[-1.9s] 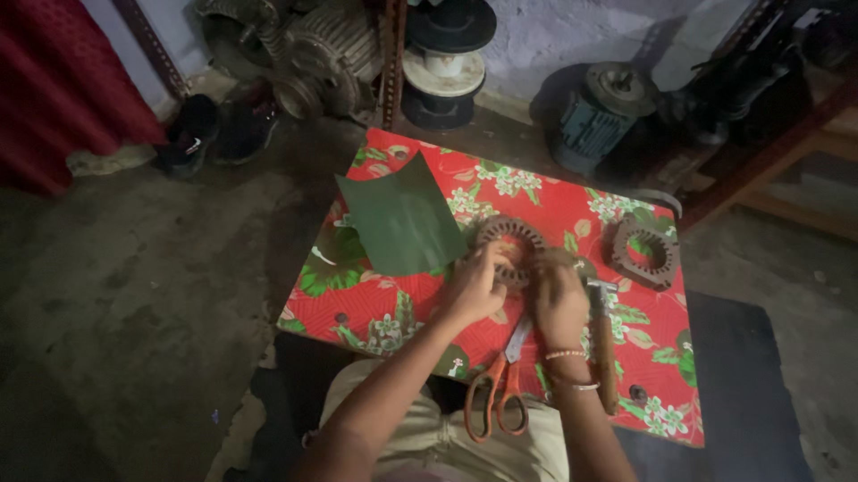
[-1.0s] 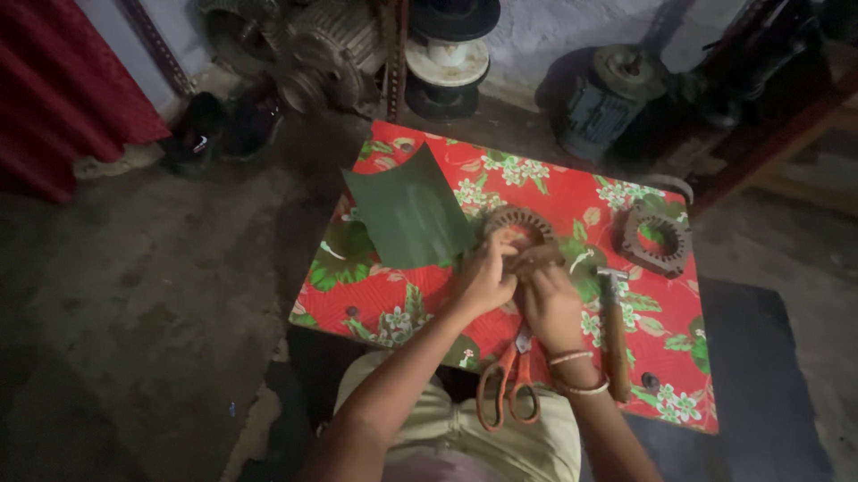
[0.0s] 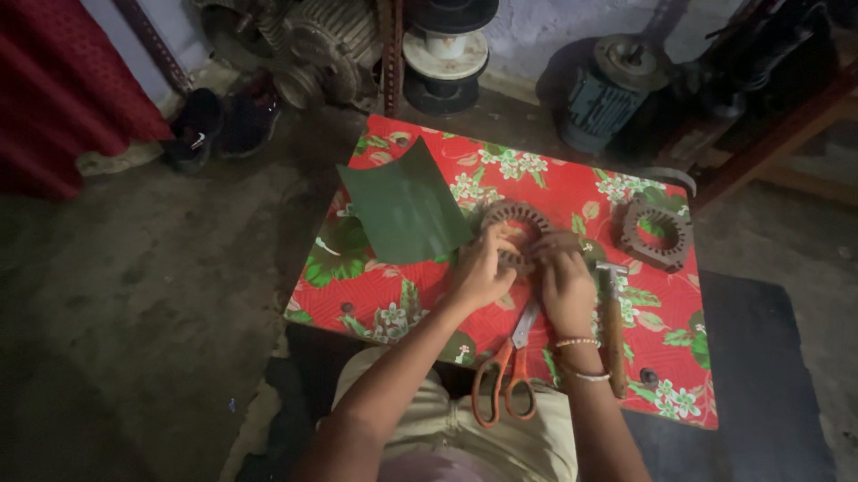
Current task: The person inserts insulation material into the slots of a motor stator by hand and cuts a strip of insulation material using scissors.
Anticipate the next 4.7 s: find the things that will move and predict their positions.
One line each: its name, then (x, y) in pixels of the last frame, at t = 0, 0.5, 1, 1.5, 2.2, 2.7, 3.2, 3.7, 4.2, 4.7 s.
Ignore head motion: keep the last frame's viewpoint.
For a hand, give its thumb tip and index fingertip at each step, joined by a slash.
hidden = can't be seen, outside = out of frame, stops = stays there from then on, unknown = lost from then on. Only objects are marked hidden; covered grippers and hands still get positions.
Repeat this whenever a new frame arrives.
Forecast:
round slotted motor stator: (516, 236) (517, 234) (515, 236) (514, 236) (517, 235) (534, 244) (541, 248) (528, 252) (534, 253) (535, 253)
small brown piece of sandpaper: (552, 244) (536, 249) (525, 259) (543, 250) (579, 262) (578, 259) (584, 258) (595, 268) (546, 261) (543, 268)
left hand: (508, 268)/(504, 228) (507, 264)/(507, 234) (508, 254)/(506, 233) (512, 250)/(505, 233) (498, 268)/(514, 249) (535, 283)/(544, 252) (533, 288)/(538, 262) (518, 167)/(487, 121) (526, 293)/(511, 227) (518, 299)/(510, 247)
right hand: (549, 262)/(544, 258) (527, 276)/(526, 266) (512, 291)/(512, 282) (535, 270)/(530, 261) (577, 266)/(574, 261) (580, 266)/(578, 260) (583, 268)/(579, 261) (607, 274)/(607, 268) (539, 279)/(536, 271) (540, 293)/(537, 284)

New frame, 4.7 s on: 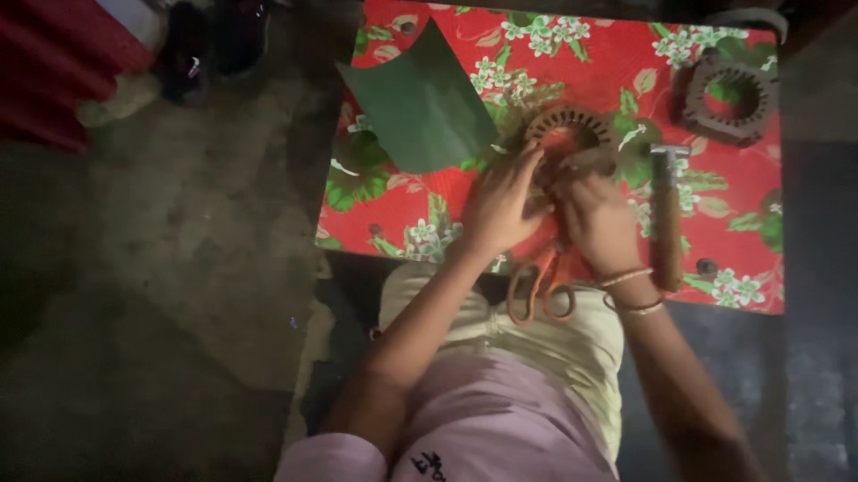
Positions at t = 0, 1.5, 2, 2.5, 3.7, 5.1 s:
small brown piece of sandpaper: (581, 165) (593, 162) (605, 152) (613, 155) (593, 152) (589, 165)
right hand: (576, 196)/(572, 186) (579, 196)/(584, 189) (584, 189)/(583, 172) (596, 181)/(596, 173) (590, 181)/(583, 162) (590, 193)/(588, 185)

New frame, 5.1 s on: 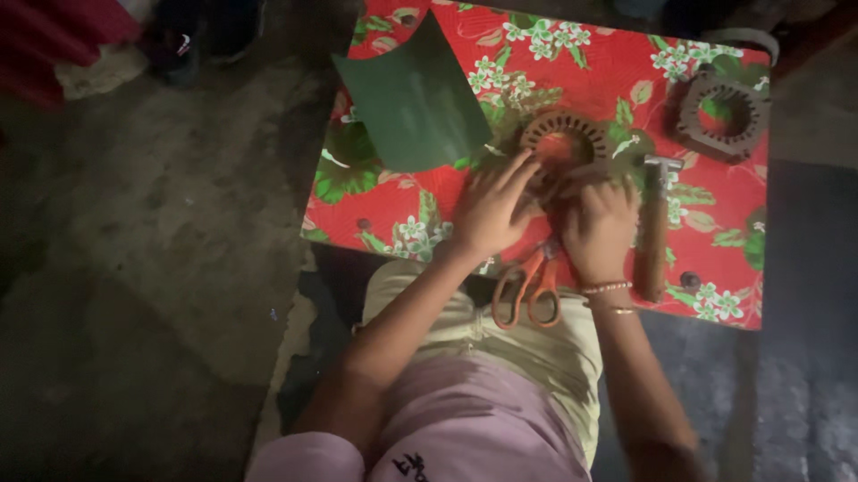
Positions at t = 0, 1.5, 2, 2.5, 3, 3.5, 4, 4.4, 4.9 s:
small brown piece of sandpaper: (586, 175) (606, 172) (615, 172) (592, 169) (574, 185) (585, 181) (587, 175) (603, 175) (603, 172)
right hand: (585, 203)/(584, 195) (596, 202)/(591, 191) (600, 188)/(588, 182) (589, 196)/(573, 186) (575, 208)/(568, 203) (587, 200)/(577, 191) (585, 198)/(575, 190) (588, 200)/(574, 191) (579, 199)/(570, 189)

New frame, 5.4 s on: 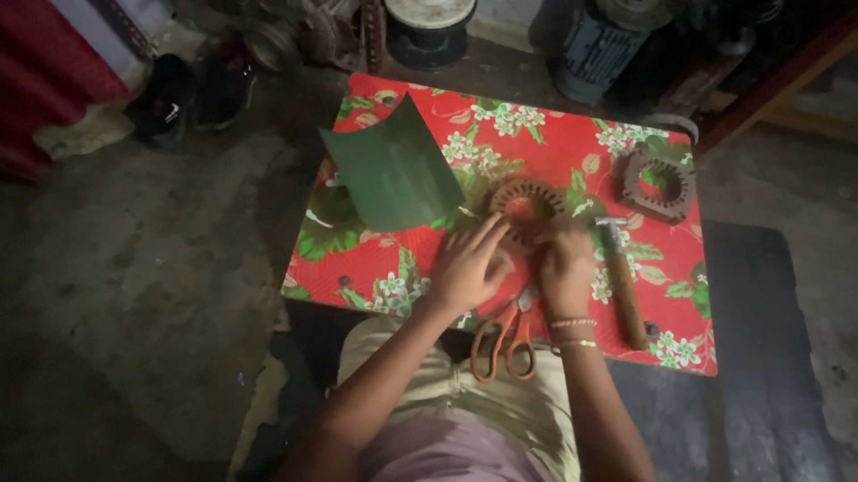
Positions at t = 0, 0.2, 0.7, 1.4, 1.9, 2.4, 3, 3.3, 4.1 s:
small brown piece of sandpaper: (558, 230) (540, 235) (546, 224) (564, 225) (548, 230) (545, 230) (552, 232) (560, 230) (538, 238)

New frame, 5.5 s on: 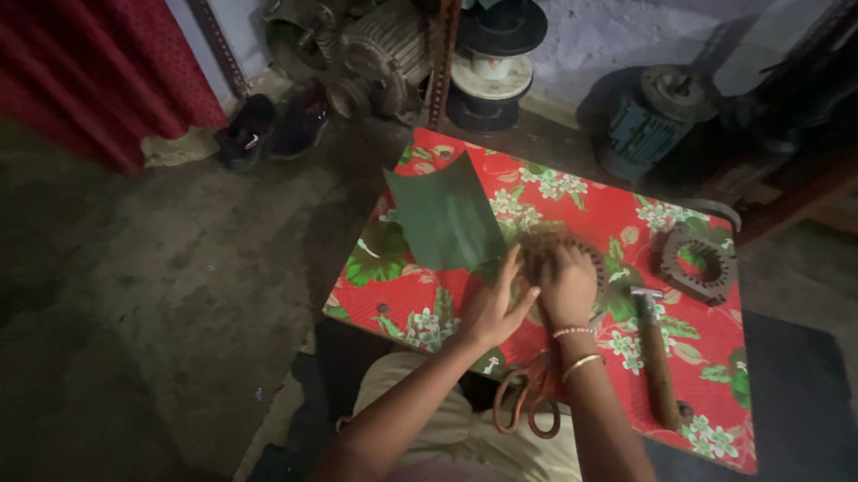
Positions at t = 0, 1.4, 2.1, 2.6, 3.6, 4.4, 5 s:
round slotted motor stator: (560, 272) (562, 271) (561, 276) (560, 275) (565, 269) (565, 269) (579, 261)
small brown piece of sandpaper: (552, 248) (565, 251) (552, 278) (570, 248) (561, 270) (579, 270) (572, 293)
left hand: (537, 292)/(511, 244) (522, 299)/(523, 292) (519, 294)/(520, 289) (521, 297)/(522, 292) (526, 294)/(524, 257) (529, 300)/(535, 266) (532, 300)/(547, 262)
right hand: (545, 259)/(548, 253) (571, 260)/(570, 250) (552, 287)/(547, 287) (577, 249)/(570, 241) (561, 288)/(565, 263) (584, 282)/(583, 271) (562, 301)/(561, 292)

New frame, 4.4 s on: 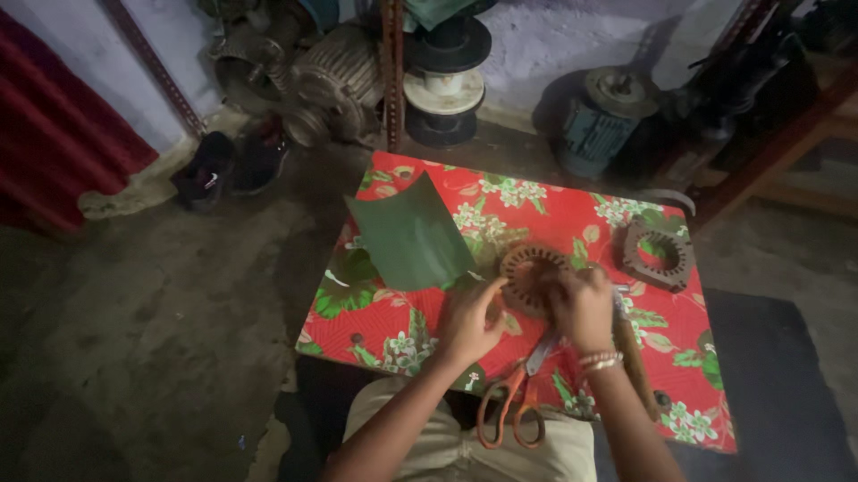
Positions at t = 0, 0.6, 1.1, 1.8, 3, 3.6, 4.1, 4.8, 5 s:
round slotted motor stator: (535, 278) (547, 269) stops
small brown piece of sandpaper: (550, 278) (545, 301) (572, 288) (583, 288) (579, 285) (572, 285) (577, 285) (560, 286) (577, 278)
left hand: (502, 313)/(504, 280) (506, 313)/(516, 275) (527, 334)/(524, 286) (534, 337)/(532, 287) (521, 318)/(532, 289) (524, 323)/(531, 289) (532, 328)/(530, 289) (531, 328)/(529, 292) (526, 329)/(530, 291)
right hand: (556, 290)/(553, 279) (535, 311)/(534, 302) (562, 291)/(568, 282) (571, 298)/(574, 289) (575, 295)/(578, 287) (572, 291)/(578, 282) (570, 292)/(573, 285) (562, 292)/(562, 283) (569, 289)/(573, 282)

